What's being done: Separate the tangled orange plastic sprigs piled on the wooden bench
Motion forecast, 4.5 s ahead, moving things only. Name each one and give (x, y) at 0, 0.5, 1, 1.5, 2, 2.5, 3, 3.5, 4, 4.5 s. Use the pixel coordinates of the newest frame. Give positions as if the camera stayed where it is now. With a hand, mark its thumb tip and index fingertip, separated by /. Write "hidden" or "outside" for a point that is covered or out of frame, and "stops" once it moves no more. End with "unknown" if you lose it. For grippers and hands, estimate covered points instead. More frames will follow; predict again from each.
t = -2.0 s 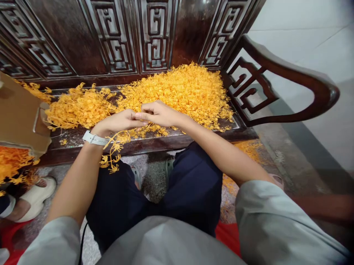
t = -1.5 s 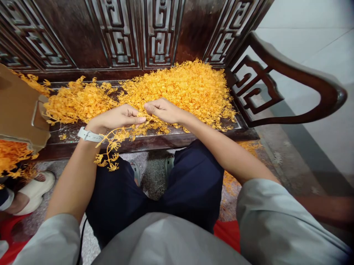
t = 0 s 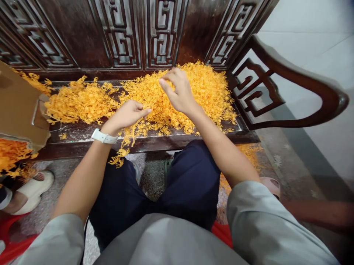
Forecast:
orange plastic sprig: (127, 137) (133, 130) (123, 100) (122, 86) (137, 79) (132, 86) (123, 85) (118, 84) (119, 81) (120, 80)
small orange plastic floret: hidden (161, 89) (188, 49) hidden hidden hidden hidden hidden hidden hidden
left hand: (152, 112)/(141, 121) (157, 104)/(148, 116) (126, 81)/(128, 97) (119, 63)/(127, 80) (152, 80)/(146, 89) (145, 80)/(140, 84) (129, 92)/(121, 89) (130, 83)/(126, 84) (142, 81)/(136, 84) (144, 83)/(138, 83)
right hand: (159, 85)/(159, 85) (160, 78)/(157, 87) (182, 66)/(180, 66) (141, 97)/(141, 101) (161, 66)/(155, 87) (146, 86)/(155, 96) (129, 111)/(140, 120) (168, 68)/(169, 80) (171, 75)/(176, 80) (176, 86)/(176, 76)

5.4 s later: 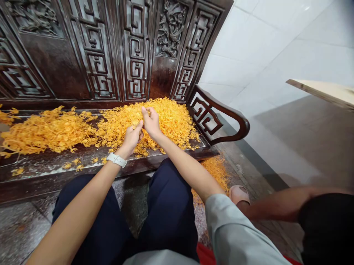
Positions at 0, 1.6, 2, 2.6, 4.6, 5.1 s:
orange plastic sprig: (139, 125) (139, 137) (139, 134) (139, 130) (90, 108) (81, 108)
left hand: (147, 121)/(141, 132) (145, 136)/(144, 136) (141, 134)/(141, 140) (139, 134)/(139, 142) (83, 109)/(98, 122) (77, 112)/(84, 115)

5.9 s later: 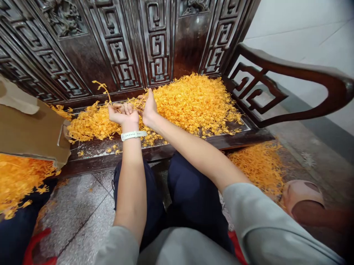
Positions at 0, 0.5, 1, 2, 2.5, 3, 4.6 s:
orange plastic sprig: (110, 99) (123, 94) (78, 103) (132, 92) (232, 121) hidden hidden
left hand: (106, 106)/(116, 109) (117, 100)/(123, 106) (86, 105)/(83, 114) (128, 94)/(143, 92) (188, 163)/(189, 144) (133, 126)/(126, 117) (114, 123)/(104, 120)
right hand: (153, 85)/(141, 95) (142, 78)/(151, 96) (175, 75)/(182, 90) (171, 91)/(169, 91) (240, 109)/(231, 111) (223, 166)/(224, 170) (161, 56)/(167, 57)

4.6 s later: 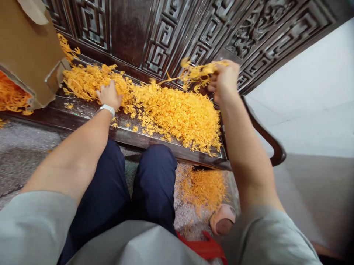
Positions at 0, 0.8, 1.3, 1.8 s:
orange plastic sprig: (199, 74) hidden hidden (213, 120)
left hand: (127, 93)/(116, 84) (137, 97)/(117, 85) (168, 93)/(165, 93) (212, 112)/(198, 117)

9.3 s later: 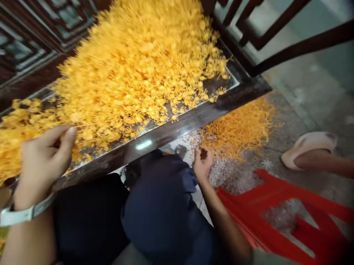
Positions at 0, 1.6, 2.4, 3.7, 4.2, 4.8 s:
small orange plastic floret: hidden (68, 251) (79, 98) (72, 101) hidden hidden
right hand: (200, 146)/(200, 146) outside/(76, 238) (66, 100)/(94, 91) (51, 89)/(78, 94) outside (39, 125)/(72, 120)

